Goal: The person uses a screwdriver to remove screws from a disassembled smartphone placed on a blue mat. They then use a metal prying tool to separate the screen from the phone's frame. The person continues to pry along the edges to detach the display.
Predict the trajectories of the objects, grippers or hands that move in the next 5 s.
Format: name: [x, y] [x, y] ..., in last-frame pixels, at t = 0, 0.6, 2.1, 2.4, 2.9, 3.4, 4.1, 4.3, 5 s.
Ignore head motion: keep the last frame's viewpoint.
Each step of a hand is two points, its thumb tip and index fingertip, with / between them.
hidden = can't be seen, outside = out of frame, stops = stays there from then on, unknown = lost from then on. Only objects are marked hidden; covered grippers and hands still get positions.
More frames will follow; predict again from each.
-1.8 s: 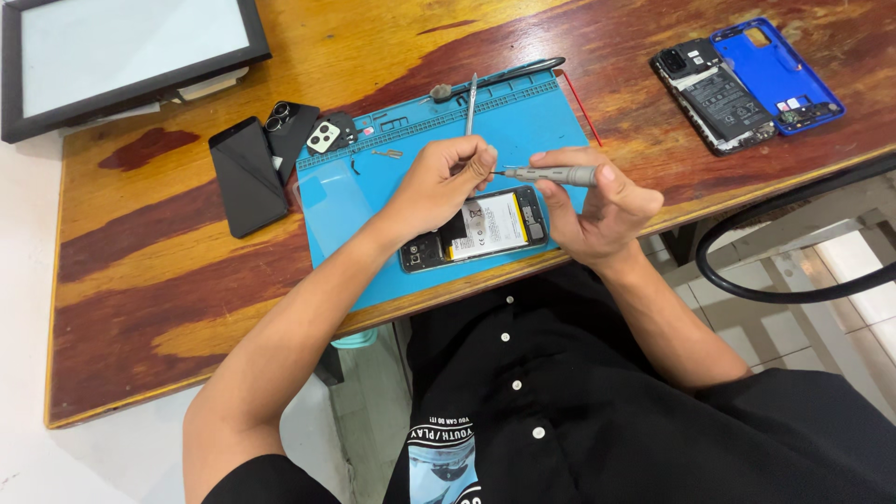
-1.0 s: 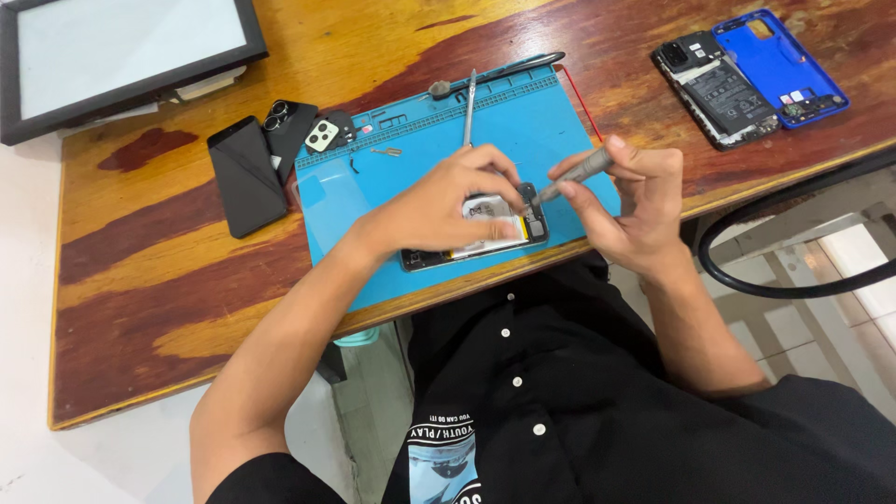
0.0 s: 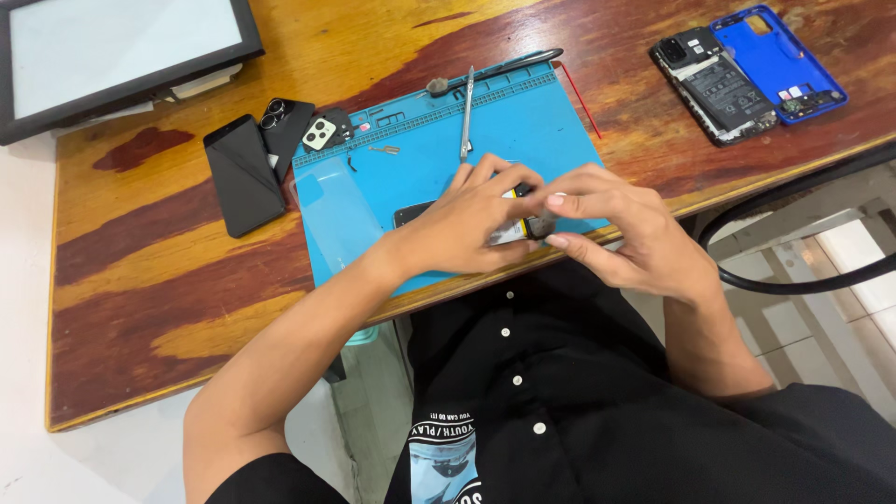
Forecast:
disassembled smartphone with silver frame: [490, 227] [490, 227] [468, 226] [468, 226] [468, 226] [468, 226] [471, 224] [472, 224] [484, 185]
gray precision screwdriver: [543, 221] [550, 209] [549, 210] [545, 217] [550, 219] [551, 221] [553, 216] [543, 214] [564, 197]
left hand: [529, 256]/[541, 225] [529, 284]/[539, 219] [427, 132]/[415, 129] [416, 126]/[404, 122] [416, 128]/[404, 124] [417, 131]/[404, 126] [492, 250]/[456, 196] [496, 258]/[455, 187] [465, 174]/[458, 156]
right hand: [551, 245]/[552, 201] [553, 240]/[556, 190] [547, 233]/[561, 187] [548, 236]/[556, 196] [549, 233]/[558, 196] [547, 234]/[558, 198] [534, 236]/[557, 193] [528, 234]/[545, 187] [540, 195]/[538, 175]

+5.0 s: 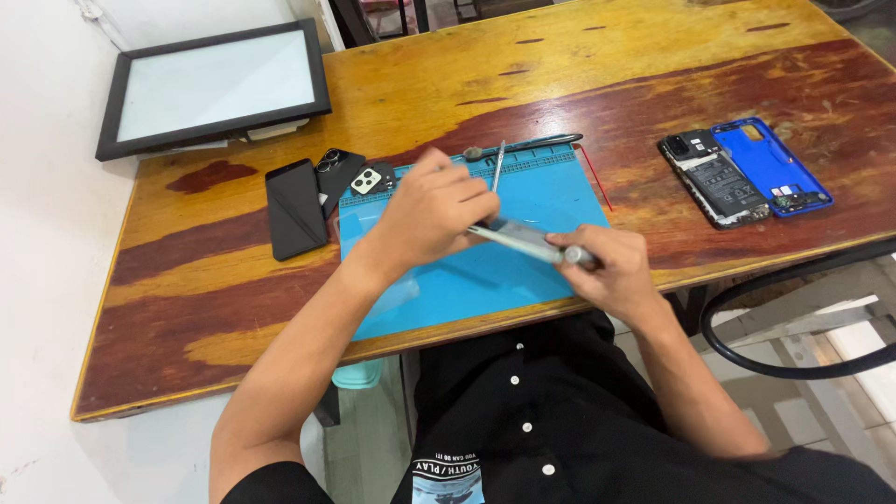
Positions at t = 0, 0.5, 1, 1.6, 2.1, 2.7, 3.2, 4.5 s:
disassembled smartphone with silver frame: [507, 235] [384, 157] [388, 158] [420, 178] stops
gray precision screwdriver: [577, 256] [454, 224] [469, 201] [490, 144] [487, 147] [485, 155] [484, 175] [490, 190]
left hand: [489, 226]/[485, 209] [309, 133]/[390, 105] [361, 112]/[401, 105] [375, 112]/[440, 124] [381, 112]/[442, 126] [381, 113]/[441, 124] [381, 123]/[431, 131] [406, 134]/[432, 136]
right hand: [555, 252]/[555, 234] [464, 209]/[455, 197] [447, 211]/[469, 200] [461, 136]/[453, 125] [464, 142]/[455, 127] [462, 149]/[455, 135] [462, 174]/[448, 158] [463, 189]/[456, 193]

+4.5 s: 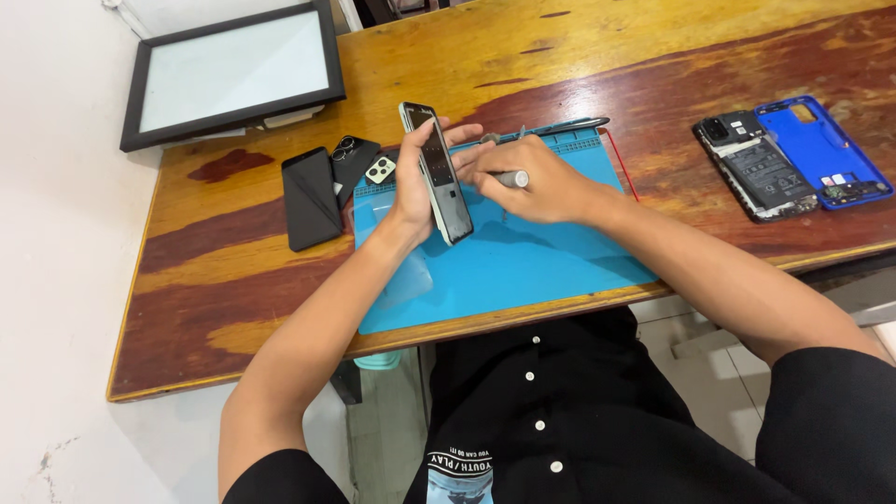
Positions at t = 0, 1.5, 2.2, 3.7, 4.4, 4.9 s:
disassembled smartphone with silver frame: [437, 172] [440, 176] [444, 185] [446, 186] [448, 187] [458, 187]
gray precision screwdriver: [508, 179] [520, 138] [498, 173] [493, 172] [493, 175] [501, 176]
left hand: [422, 121]/[450, 122] [392, 111]/[458, 126] [403, 123]/[466, 131] [404, 126]/[470, 133] [408, 123]/[472, 131] [424, 121]/[482, 134]
right hand: [480, 179]/[473, 182] [489, 139]/[473, 123] [476, 166]/[463, 138] [473, 168]/[459, 135] [473, 173]/[457, 141] [482, 175]/[466, 141]

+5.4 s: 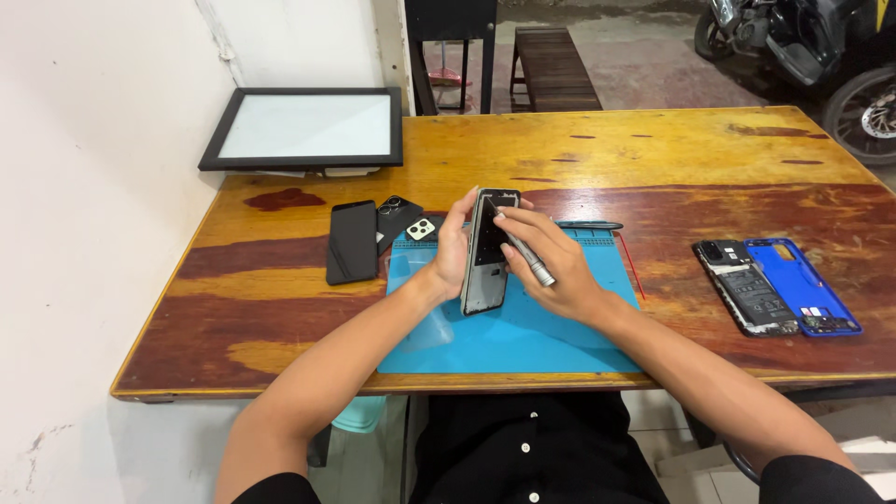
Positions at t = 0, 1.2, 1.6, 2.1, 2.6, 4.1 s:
disassembled smartphone with silver frame: [489, 251] [487, 255] [484, 256] [485, 256] [480, 255] [467, 251]
gray precision screwdriver: [525, 253] [534, 255] [533, 256] [530, 259] [532, 268] [504, 301]
left hand: [471, 187]/[527, 205] [462, 192]/[530, 209] [459, 190]/[530, 210] [459, 189]/[529, 212] [454, 186]/[522, 208] [439, 179]/[498, 228]
right hand: [504, 250]/[498, 221] [511, 250]/[496, 225] [512, 249]/[497, 224] [507, 251]/[493, 224] [504, 265]/[484, 253] [473, 311]/[454, 314]

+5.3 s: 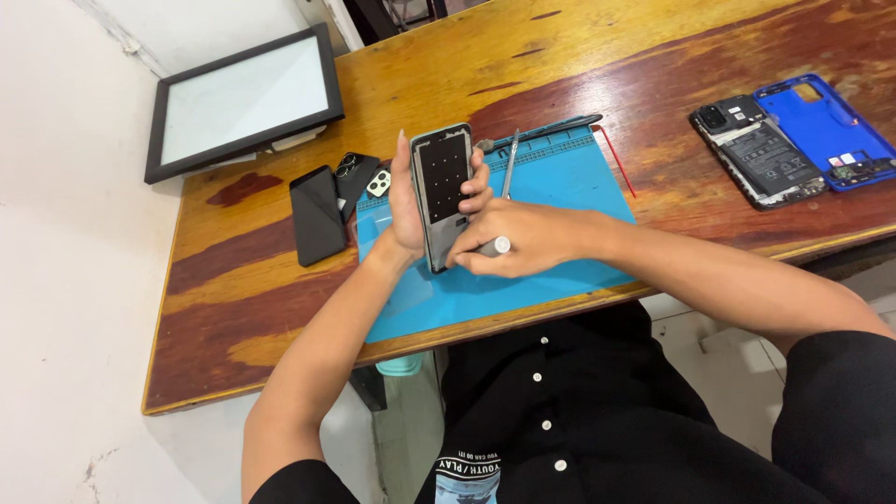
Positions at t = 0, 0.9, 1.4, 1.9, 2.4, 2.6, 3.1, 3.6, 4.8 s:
gray precision screwdriver: [490, 248] [506, 212] [514, 204] [503, 221] [509, 214] [494, 266] [491, 272] [490, 226] [468, 152]
left hand: [395, 130]/[474, 165] [400, 144]/[483, 170] [437, 162]/[470, 169] [431, 164]/[469, 167] [422, 158]/[470, 165] [424, 162]/[469, 168] [422, 157]/[467, 165] [415, 145]/[473, 158] [399, 131]/[467, 161]
right hand: [464, 268]/[466, 271] [479, 238]/[477, 254] [493, 232]/[484, 247] [481, 243]/[475, 255] [487, 235]/[485, 250] [465, 279]/[465, 285] [463, 299]/[454, 303] [499, 244]/[457, 246] [468, 163]/[448, 138]

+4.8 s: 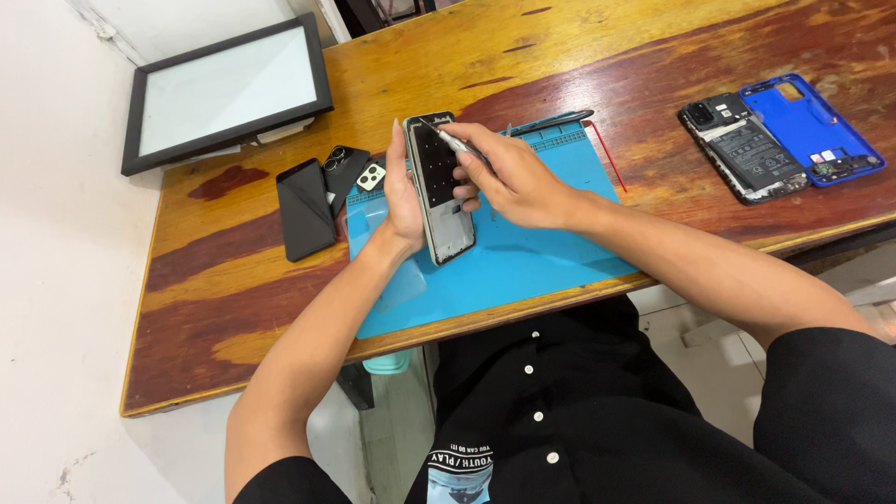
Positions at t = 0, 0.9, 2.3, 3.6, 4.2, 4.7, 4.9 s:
gray precision screwdriver: [459, 146] [486, 236] [514, 204] [490, 155] [495, 174] hidden hidden
left hand: [389, 124]/[459, 156] [385, 128]/[456, 155] [432, 141]/[463, 140] [433, 161]/[447, 116] [424, 155]/[439, 119] [440, 168]/[453, 115] [439, 167]/[450, 114]
right hand: [459, 157]/[439, 131] [472, 260]/[460, 256] [500, 229]/[512, 222] [495, 164]/[458, 145] [490, 177]/[451, 166] [477, 140]/[449, 113] [477, 139]/[449, 112]

